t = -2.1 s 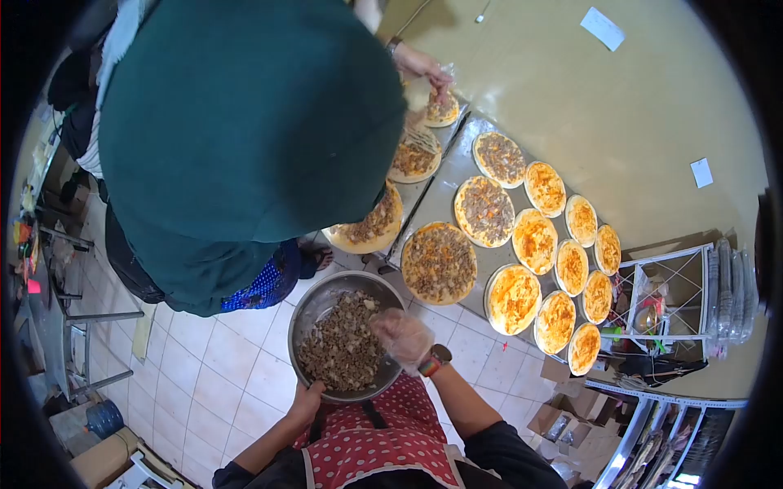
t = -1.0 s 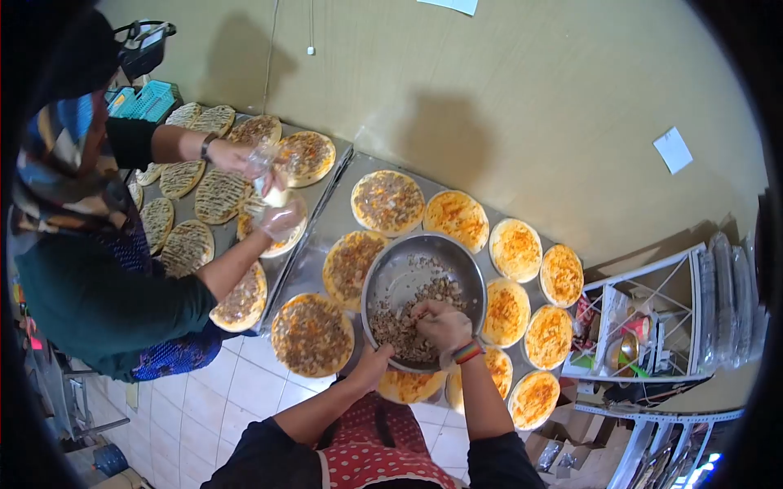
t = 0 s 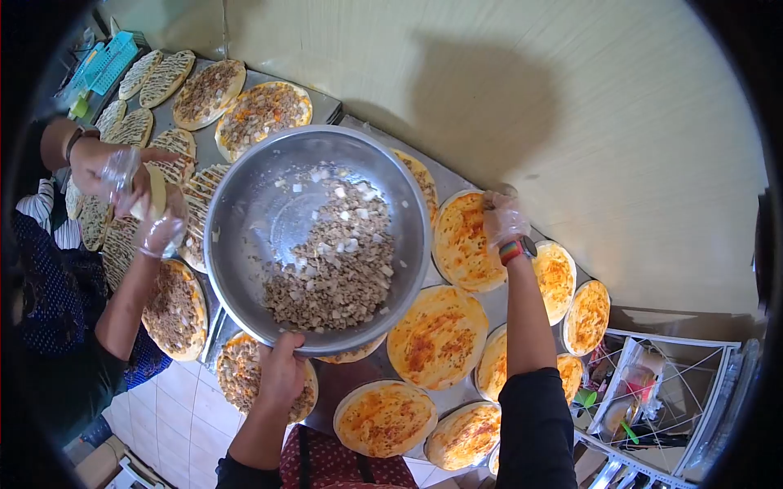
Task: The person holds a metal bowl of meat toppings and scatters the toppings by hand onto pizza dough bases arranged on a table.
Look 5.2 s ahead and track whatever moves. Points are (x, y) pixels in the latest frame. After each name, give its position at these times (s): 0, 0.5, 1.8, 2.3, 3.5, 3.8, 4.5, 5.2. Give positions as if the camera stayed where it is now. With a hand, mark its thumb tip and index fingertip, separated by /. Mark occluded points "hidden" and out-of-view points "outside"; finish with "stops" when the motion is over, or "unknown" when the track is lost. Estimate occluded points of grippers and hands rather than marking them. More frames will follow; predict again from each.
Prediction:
metal bowl of meat topping: (317, 240) (351, 294) (410, 308) (394, 302) (348, 306) (347, 307) (346, 307) (358, 309)
left hand: (296, 337)/(287, 324) (317, 383)/(309, 363) (380, 384)/(381, 370) (365, 379)/(366, 372) (326, 390)/(317, 379) (322, 391)/(316, 380) (322, 392)/(315, 383) (334, 389)/(331, 385)
right hand: (491, 203)/(487, 197) (459, 245)/(453, 237) (404, 372)/(404, 349) (498, 267)/(498, 261) (477, 262)/(475, 253) (463, 265)/(458, 257) (454, 258)/(455, 254) (478, 241)/(477, 228)

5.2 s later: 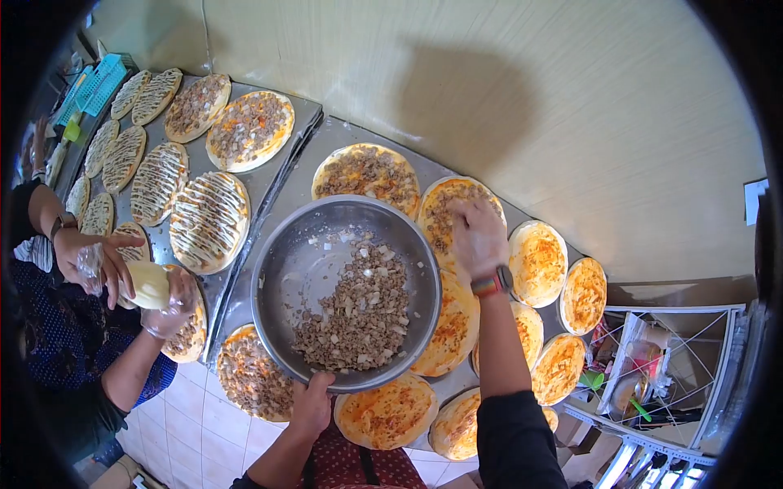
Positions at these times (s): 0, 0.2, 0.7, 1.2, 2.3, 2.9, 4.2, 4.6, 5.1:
metal bowl of meat topping: (346, 293) (363, 293) (386, 287) (341, 285) (350, 296) (371, 295) (347, 290) (342, 290) (333, 289)
left hand: (327, 374)/(324, 370) (341, 375)/(335, 366) (362, 366)/(362, 355) (328, 371)/(318, 358) (336, 377)/(328, 367) (353, 374)/(348, 365) (333, 374)/(325, 364) (329, 377)/(320, 366) (321, 376)/(316, 368)
right hand: (456, 219)/(454, 207) (397, 314)/(396, 290) (442, 303)/(439, 296) (466, 228)/(462, 219) (498, 272)/(498, 264) (444, 297)/(444, 283) (495, 256)/(493, 248) (474, 251)/(474, 243) (475, 204)/(475, 201)

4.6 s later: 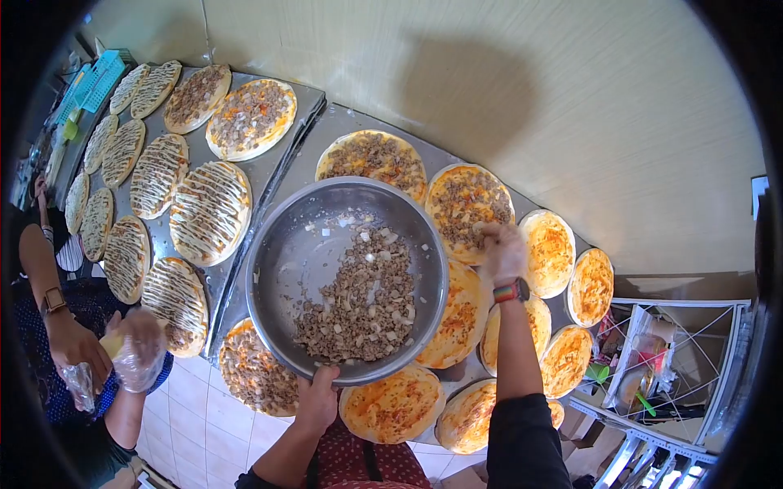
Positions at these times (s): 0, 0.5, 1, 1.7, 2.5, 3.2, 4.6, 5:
metal bowl of meat topping: (347, 280) (338, 279) (336, 278) (382, 279) (341, 273) (332, 273) (374, 281) (388, 276)
left hand: (334, 370)/(324, 360) (326, 369)/(320, 361) (323, 368)/(316, 361) (363, 360)/(364, 350) (332, 368)/(323, 357) (322, 362)/(317, 352) (356, 371)/(351, 350) (369, 363)/(363, 346)
right hand: (483, 240)/(482, 232) (483, 192)/(483, 188) (458, 192)/(451, 183) (402, 320)/(401, 310) (464, 188)/(460, 180) (450, 243)/(443, 228) (401, 330)/(399, 297) (452, 288)/(446, 279)

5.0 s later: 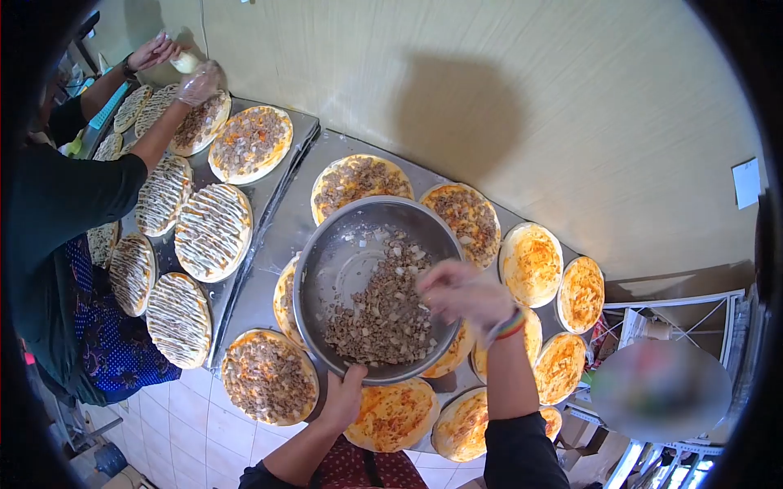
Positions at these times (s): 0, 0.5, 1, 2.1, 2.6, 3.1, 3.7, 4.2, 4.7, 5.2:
metal bowl of meat topping: (378, 289) (332, 285) (294, 283) (254, 329) (302, 365) (434, 427) (393, 431) (335, 390) (270, 390) (250, 393)
left hand: (362, 368)/(356, 353) (324, 369)/(316, 356) (289, 370)/(282, 355) (259, 409)/(250, 390) (312, 441)/(309, 420) (395, 481)/(389, 454) (350, 472)/(336, 438) (321, 450)/(322, 439) (270, 458)/(267, 452) (252, 461)/(250, 451)
right hand: (433, 296)/(428, 289) (466, 211)/(461, 205) (454, 251)/(448, 245) (403, 212)/(401, 202) (379, 357)/(375, 347) (416, 467)/(419, 451) (397, 450)/(395, 437) (478, 332)/(474, 329) (432, 293)/(430, 287) (395, 330)/(394, 320)

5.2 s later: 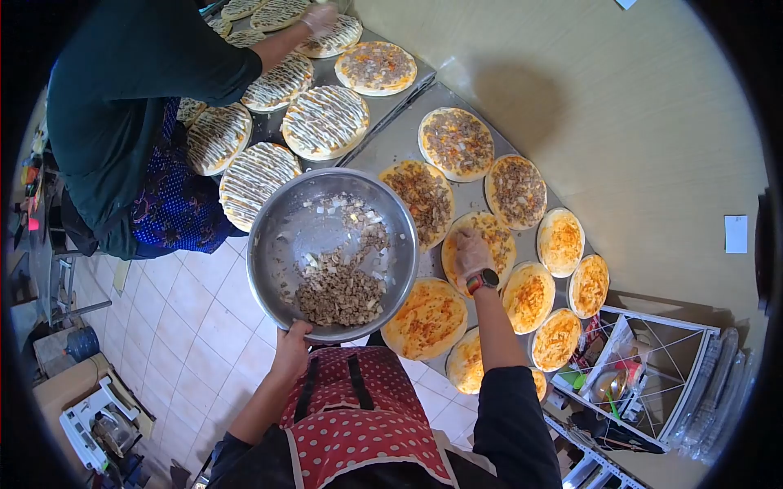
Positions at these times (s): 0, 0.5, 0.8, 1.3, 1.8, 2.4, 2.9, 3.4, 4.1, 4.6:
metal bowl of meat topping: (333, 254) (352, 260) (370, 262) (384, 260) (418, 262) (407, 265) (369, 258) (372, 258) (370, 262) (381, 264)
left hand: (305, 324)/(304, 315) (325, 328)/(324, 319) (342, 331)/(339, 320) (361, 327)/(357, 314) (382, 319)/(383, 303) (373, 321)/(375, 308) (344, 324)/(343, 313) (346, 326)/(343, 312) (347, 331)/(346, 318) (356, 332)/(350, 315)
right hand: (459, 244)/(459, 238) (469, 276)/(469, 270) (516, 250)/(516, 247) (525, 242)/(523, 241) (409, 323)/(421, 301) (498, 283)/(495, 281) (489, 247)/(486, 242) (473, 271)/(469, 268) (470, 287)/(466, 281) (489, 278)/(487, 271)

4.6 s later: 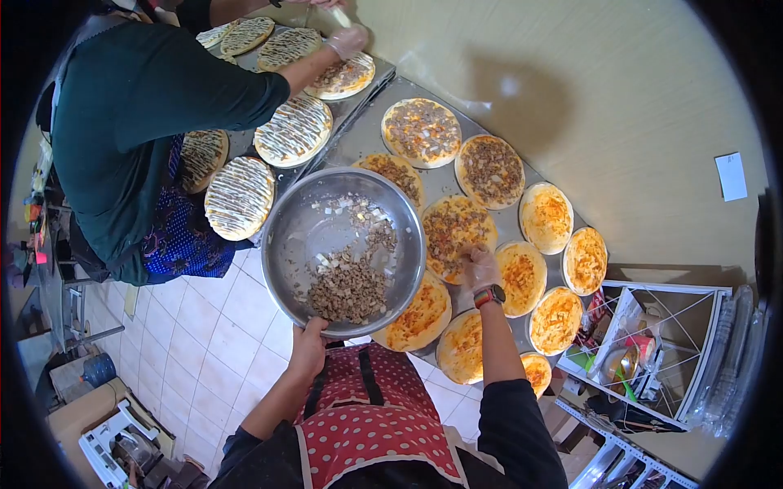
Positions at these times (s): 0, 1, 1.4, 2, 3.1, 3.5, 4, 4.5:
metal bowl of meat topping: (344, 253) (326, 247) (327, 249) (336, 250) (409, 249) (361, 242) (342, 243) (352, 245)
left hand: (324, 321)/(320, 306) (309, 316)/(305, 303) (308, 319)/(307, 305) (316, 319)/(314, 304) (373, 305)/(372, 290) (337, 304)/(337, 292) (324, 308)/(321, 294) (331, 309)/(328, 294)
right hand: (467, 260)/(464, 253) (467, 261)/(463, 257) (427, 264)/(430, 257) (438, 247)/(435, 244) (407, 282)/(404, 272) (469, 216)/(466, 216) (464, 208)/(461, 205) (488, 229)/(488, 219)

